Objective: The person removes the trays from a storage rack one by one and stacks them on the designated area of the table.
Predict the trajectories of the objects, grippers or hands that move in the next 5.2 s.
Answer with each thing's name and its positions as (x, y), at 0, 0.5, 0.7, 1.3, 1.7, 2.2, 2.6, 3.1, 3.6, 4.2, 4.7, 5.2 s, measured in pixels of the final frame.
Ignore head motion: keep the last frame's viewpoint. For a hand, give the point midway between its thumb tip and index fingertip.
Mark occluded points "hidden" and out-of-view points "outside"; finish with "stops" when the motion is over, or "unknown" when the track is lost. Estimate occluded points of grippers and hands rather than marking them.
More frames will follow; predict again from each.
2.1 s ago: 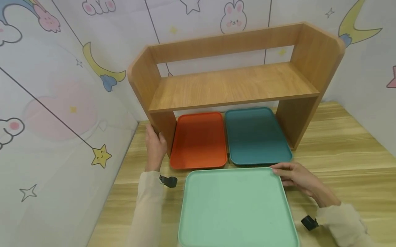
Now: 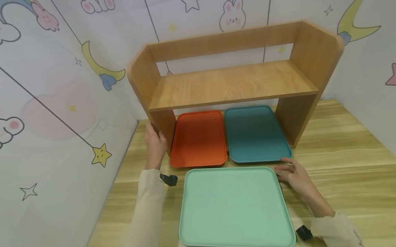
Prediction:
right hand: (273, 162) (284, 159) (283, 157) (280, 152) (282, 152) (283, 151) (282, 152) (283, 151) (284, 152) (286, 151) stops

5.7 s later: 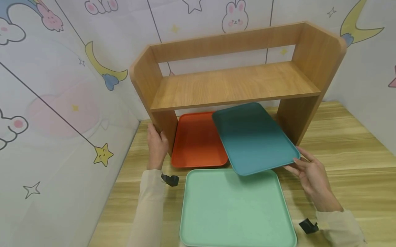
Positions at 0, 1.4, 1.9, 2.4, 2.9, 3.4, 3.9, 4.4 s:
teal tray: (255, 137) (247, 143) (245, 146) (242, 149) (240, 154) (237, 160) (235, 167) (235, 172)
right hand: (289, 151) (285, 150) (285, 152) (283, 152) (282, 153) (280, 152) (278, 155) (277, 157)

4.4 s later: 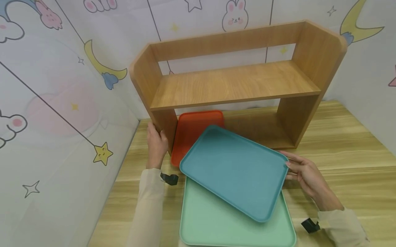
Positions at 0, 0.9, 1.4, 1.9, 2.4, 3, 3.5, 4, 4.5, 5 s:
teal tray: (235, 172) (234, 183) (234, 189) (234, 194) (235, 197) (236, 200) (237, 202) stops
right hand: (277, 156) (275, 160) (274, 161) (272, 162) (271, 163) (271, 164) (270, 164) (267, 164) stops

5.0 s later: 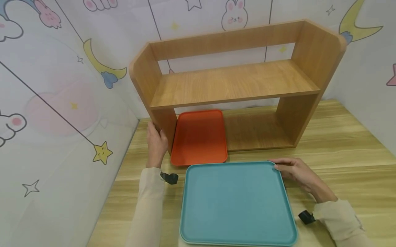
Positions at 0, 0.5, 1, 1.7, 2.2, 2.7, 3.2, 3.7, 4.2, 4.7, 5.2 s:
right hand: (266, 162) (264, 163) (264, 164) (265, 161) (261, 148) (251, 145) (239, 144) (229, 146) (226, 145) (222, 147) (220, 146)

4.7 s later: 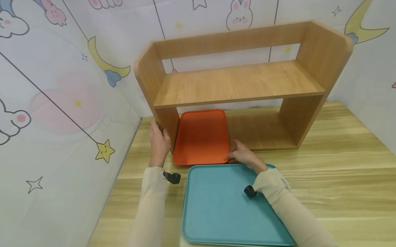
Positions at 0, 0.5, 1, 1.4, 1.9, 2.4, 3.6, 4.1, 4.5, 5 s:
orange tray: (202, 137) (201, 136) (201, 136) (202, 135) (204, 134) (205, 134) (211, 134) (213, 135) (215, 138) (218, 141)
right hand: (225, 147) (223, 146) (223, 145) (224, 144) (227, 143) (230, 143) (237, 143) (241, 143) (243, 146) (248, 147)

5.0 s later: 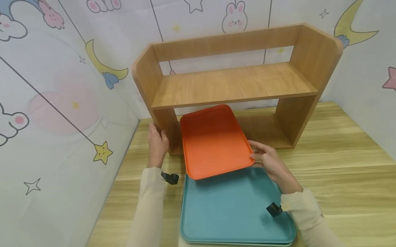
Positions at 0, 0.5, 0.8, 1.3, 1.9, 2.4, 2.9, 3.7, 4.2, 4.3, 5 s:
orange tray: (215, 141) (217, 143) (218, 144) (219, 148) (221, 153) (222, 158) (223, 162) (228, 169) (231, 173) (231, 174) (236, 180)
right hand: (244, 147) (248, 148) (250, 148) (253, 148) (257, 150) (259, 151) (261, 151) (265, 151) (266, 150) stops

